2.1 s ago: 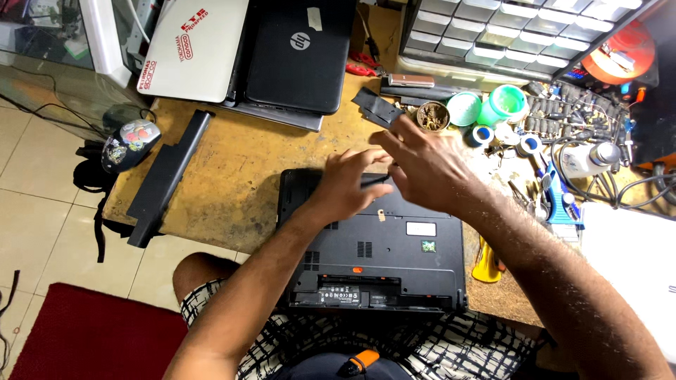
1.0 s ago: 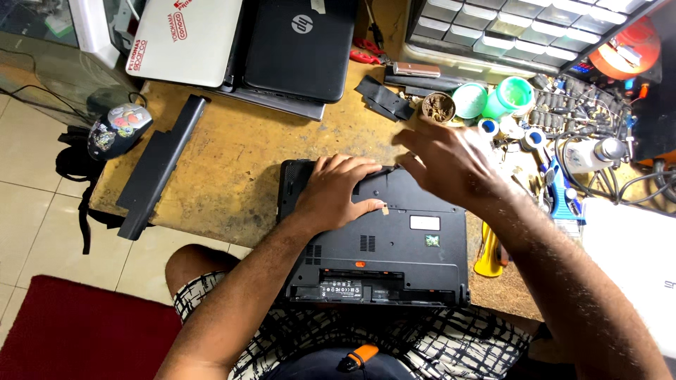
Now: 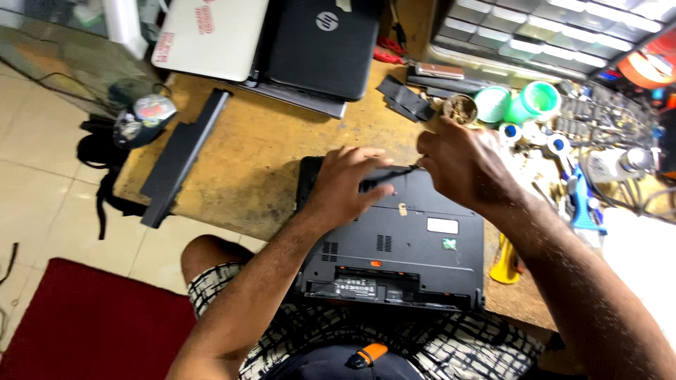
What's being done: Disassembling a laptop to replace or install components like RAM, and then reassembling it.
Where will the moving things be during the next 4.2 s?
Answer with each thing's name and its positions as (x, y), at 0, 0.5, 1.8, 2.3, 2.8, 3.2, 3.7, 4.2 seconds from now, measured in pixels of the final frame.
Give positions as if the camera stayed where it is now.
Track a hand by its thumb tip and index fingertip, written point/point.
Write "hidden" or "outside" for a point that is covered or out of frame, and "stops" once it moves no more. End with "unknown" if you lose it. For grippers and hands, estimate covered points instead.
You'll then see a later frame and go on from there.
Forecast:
black and silver precision screwdriver: (418, 165) (427, 157) (455, 160) (468, 183) (463, 191) (435, 198) (416, 201) (419, 194)
left hand: (393, 188)/(391, 163) (264, 163)/(268, 157) (372, 197)/(364, 192) (399, 196)/(400, 199) (404, 201)/(400, 200) (394, 209)/(403, 207) (391, 207)/(401, 206) (425, 203)/(409, 200)
right hand: (422, 166)/(423, 156) (426, 164)/(417, 142) (447, 169)/(478, 123) (458, 190)/(490, 154) (450, 196)/(474, 169) (433, 204)/(431, 184) (416, 210)/(416, 192) (421, 193)/(410, 178)

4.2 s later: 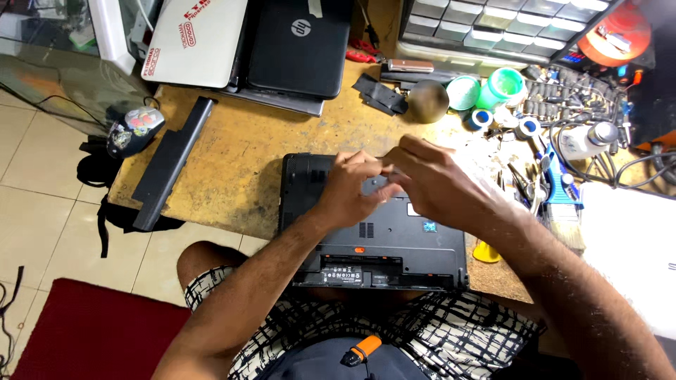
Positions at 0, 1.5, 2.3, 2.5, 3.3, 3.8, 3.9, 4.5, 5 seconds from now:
black and silver precision screwdriver: (389, 176) (389, 188) (391, 185) (387, 188) (392, 186) (446, 186) (455, 188) (495, 198) (484, 188)
left hand: (399, 187)/(385, 186) (401, 197)/(391, 180) (271, 167)/(273, 159) (240, 176)/(242, 167) (317, 173)/(318, 184) (389, 188)/(389, 187) (400, 189)/(400, 188) (435, 198)/(433, 197) (440, 198)/(452, 199)
right hand: (391, 176)/(379, 162) (398, 178)/(382, 161) (390, 192)/(373, 172) (385, 186)/(382, 175) (398, 188)/(396, 180) (451, 189)/(457, 181) (461, 191)/(466, 184) (497, 201)/(506, 196) (486, 192)/(488, 183)

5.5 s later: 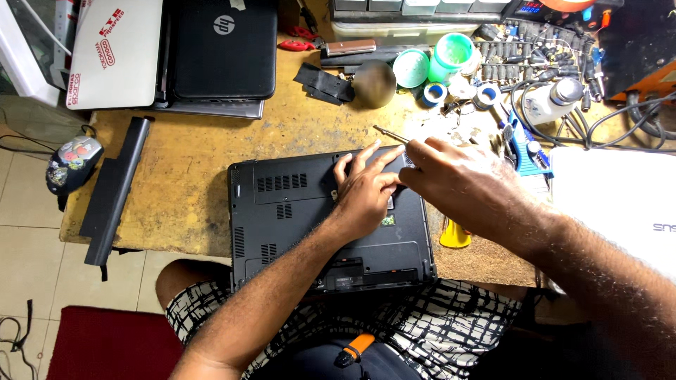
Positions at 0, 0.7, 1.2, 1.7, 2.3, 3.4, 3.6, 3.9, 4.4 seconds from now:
black and silver precision screwdriver: hidden hidden hidden hidden hidden hidden hidden (410, 185) (354, 141)
left hand: (390, 186)/(406, 191) (429, 180)/(412, 167) (434, 190)/(419, 130) (430, 188)/(417, 166) (425, 181)/(417, 169) (422, 182)/(413, 173) (430, 198)/(413, 170) (404, 202)/(393, 146) (182, 196)/(173, 186)
right hand: (415, 184)/(420, 180) (415, 173)/(411, 154) (427, 172)/(416, 153) (426, 179)/(419, 162) (422, 176)/(407, 155) (419, 176)/(410, 159) (419, 176)/(407, 157) (417, 179)/(409, 169) (373, 145)/(361, 133)

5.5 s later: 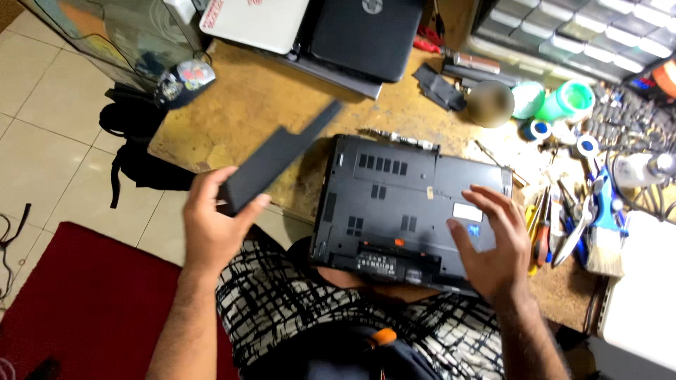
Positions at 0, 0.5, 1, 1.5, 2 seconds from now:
long black laptop battery: (277, 158) (391, 271) (380, 263) (387, 262) (399, 266)
left hand: (264, 196)/(232, 169) (374, 304)/(381, 249) (343, 275)/(336, 254) (347, 275)/(338, 246) (348, 294)/(350, 314)
right hand: (451, 219)/(464, 191) (417, 290)/(418, 256) (404, 285)/(413, 249) (407, 285)/(412, 251) (407, 307)/(394, 304)

